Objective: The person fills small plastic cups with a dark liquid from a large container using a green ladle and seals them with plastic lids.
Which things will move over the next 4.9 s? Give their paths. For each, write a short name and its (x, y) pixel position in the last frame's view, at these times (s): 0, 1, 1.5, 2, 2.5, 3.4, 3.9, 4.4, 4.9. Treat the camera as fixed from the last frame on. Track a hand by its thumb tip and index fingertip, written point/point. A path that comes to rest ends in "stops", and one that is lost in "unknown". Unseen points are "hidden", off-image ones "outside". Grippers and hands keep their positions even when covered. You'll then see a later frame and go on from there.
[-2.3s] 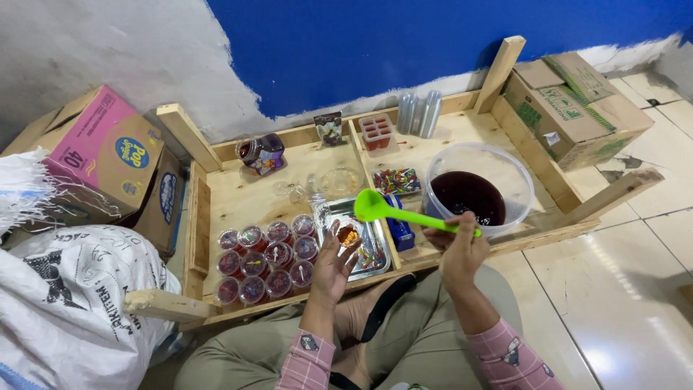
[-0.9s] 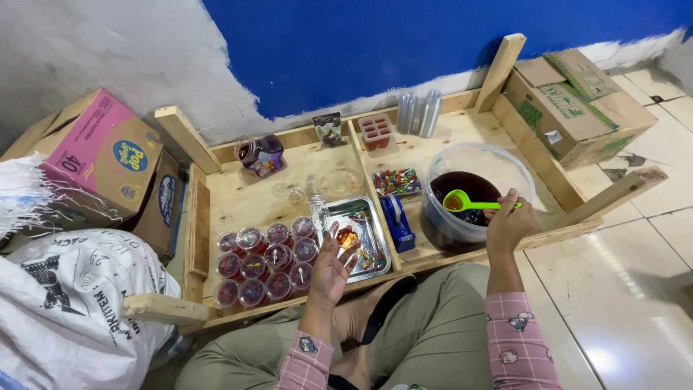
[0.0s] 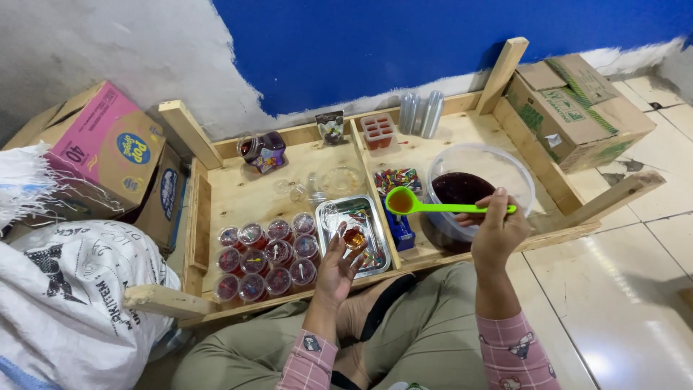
green plastic ladle: (435, 207) (380, 223) (381, 224) (372, 237) (464, 185) (480, 204) (446, 202) (395, 227) (388, 232)
right hand: (509, 191)/(482, 207) (416, 236)/(407, 244) (409, 264)/(405, 257) (396, 280)/(400, 272) (494, 193)/(483, 198) (515, 189)/(500, 204) (519, 189)/(495, 205) (437, 226)/(423, 238) (418, 253)/(409, 259)

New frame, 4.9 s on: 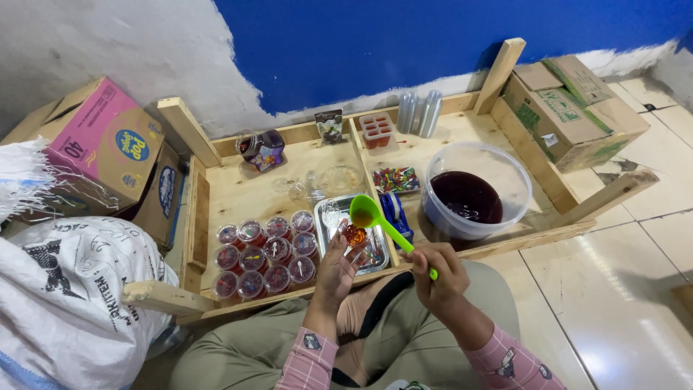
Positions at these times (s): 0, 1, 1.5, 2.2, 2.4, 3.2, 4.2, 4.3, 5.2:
green plastic ladle: (387, 227) (382, 230) (369, 220) (345, 226) stops
small clear plastic cup with lid: (354, 235) (352, 236) (342, 242) (344, 247) (348, 251) stops
left hand: (342, 235)/(345, 222) (339, 238)/(344, 224) (329, 245)/(332, 234) (328, 244)/(338, 237) (334, 245)/(344, 238) (335, 247)/(345, 242) (338, 246)/(342, 234) stops
right hand: (416, 250)/(407, 256) (412, 267)/(411, 264) (406, 214)/(398, 223) (366, 231)/(364, 227) (373, 221)/(354, 224) (360, 244)/(360, 248) (360, 233)/(359, 238) (359, 237)/(358, 240) (356, 242)/(352, 237)

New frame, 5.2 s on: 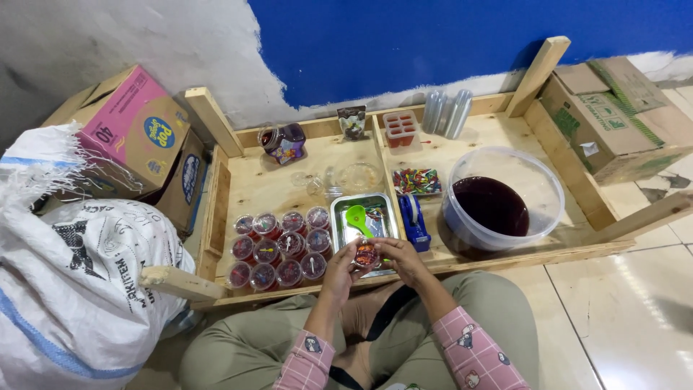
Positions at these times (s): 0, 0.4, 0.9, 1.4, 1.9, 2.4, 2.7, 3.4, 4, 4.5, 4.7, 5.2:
left hand: (355, 244)/(360, 237) (353, 244)/(359, 238) (341, 244)/(354, 242) (349, 247)/(358, 245) (353, 249)/(363, 247) (349, 247)/(359, 246) (342, 244)/(352, 241) (344, 244)/(353, 242) (343, 242)/(348, 237) (349, 243)/(349, 229) stops
right hand: (373, 245)/(369, 239) (370, 247)/(368, 241) (363, 253)/(363, 245) (364, 251)/(366, 252) (362, 248)/(366, 252) (360, 247)/(361, 250) (352, 255)/(354, 248) (353, 263)/(355, 262) (360, 249)/(366, 260) (368, 244)/(376, 255) (371, 242)/(379, 253) (373, 238)/(374, 252)

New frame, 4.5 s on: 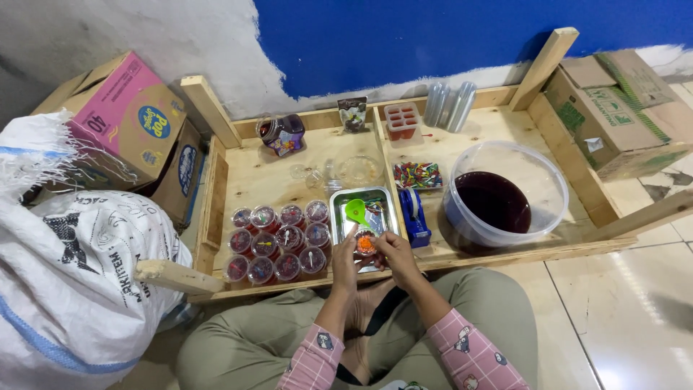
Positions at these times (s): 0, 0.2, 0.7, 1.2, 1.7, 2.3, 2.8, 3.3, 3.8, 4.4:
left hand: (351, 237)/(352, 223) (360, 241)/(354, 227) (356, 240)/(350, 227) (359, 245)/(353, 232) (359, 246)/(353, 233) (363, 251)/(359, 234) stops

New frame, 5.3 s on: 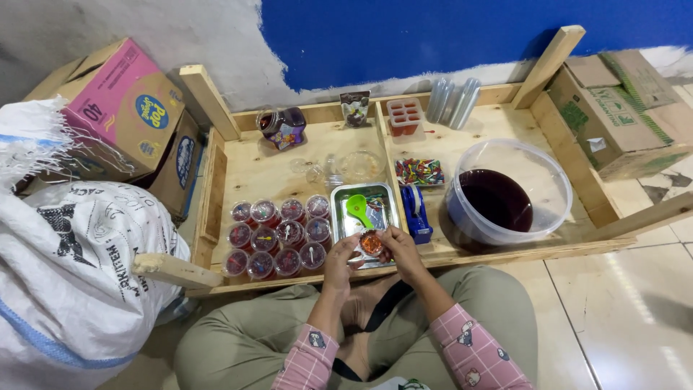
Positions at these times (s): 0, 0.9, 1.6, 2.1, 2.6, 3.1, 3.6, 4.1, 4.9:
small clear plastic cup with lid: (371, 244) (370, 256) (359, 243) (361, 239) (360, 239) (363, 237) (362, 233) (361, 235) (366, 240)
tiny yellow plastic spoon: hidden hidden hidden hidden (377, 228) (373, 224) (362, 232) (360, 232) (366, 238)
left hand: (356, 240)/(357, 235) (360, 273)/(363, 247) (356, 246)/(347, 234) (359, 243)/(349, 231) (358, 243)/(348, 231) (363, 242)/(351, 229) (362, 240)/(348, 230) (357, 235)/(348, 235) (359, 235)/(350, 238)
right hand: (377, 231)/(385, 246) (370, 242)/(381, 249) (379, 250)/(380, 253) (374, 255)/(380, 252) (379, 228)/(383, 225) (376, 225)/(380, 221) (363, 235)/(365, 233) (363, 241)/(362, 239) (412, 217)/(414, 214)

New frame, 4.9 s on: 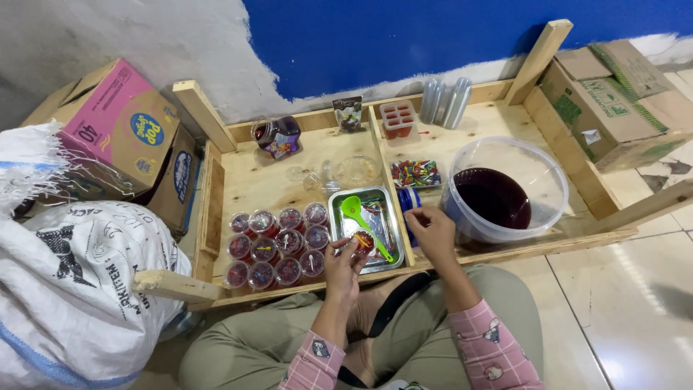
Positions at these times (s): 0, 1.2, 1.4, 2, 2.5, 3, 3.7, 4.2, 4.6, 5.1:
small clear plastic cup with lid: (363, 243) (368, 248) (368, 248) (370, 248) (370, 250) (370, 250) (370, 249) (373, 253) (375, 257) (376, 262)
tiny yellow plastic spoon: (363, 241) (368, 246) (369, 246) (369, 246) (369, 247) (369, 248) (369, 246) (372, 249) stops
piece of clear tape: hidden hidden hidden hidden hidden (420, 234) (399, 227) (379, 242) (378, 246) (377, 251)
left hand: (355, 238)/(347, 241) (359, 242)/(351, 244) (359, 242)/(351, 245) (360, 243)/(352, 245) (361, 243)/(354, 245) (362, 243)/(354, 245) (361, 241)/(355, 244) (361, 242)/(359, 245) (365, 242)/(362, 245) (370, 245)/(365, 248)
right hand: (408, 217)/(409, 214) (421, 228)/(423, 228) (421, 228)/(423, 232) (422, 234)/(425, 238) (420, 237)/(423, 240) (419, 239)/(423, 242) (401, 229)/(402, 226) (377, 246)/(383, 248) (376, 249)/(385, 249) (379, 254)/(387, 252)

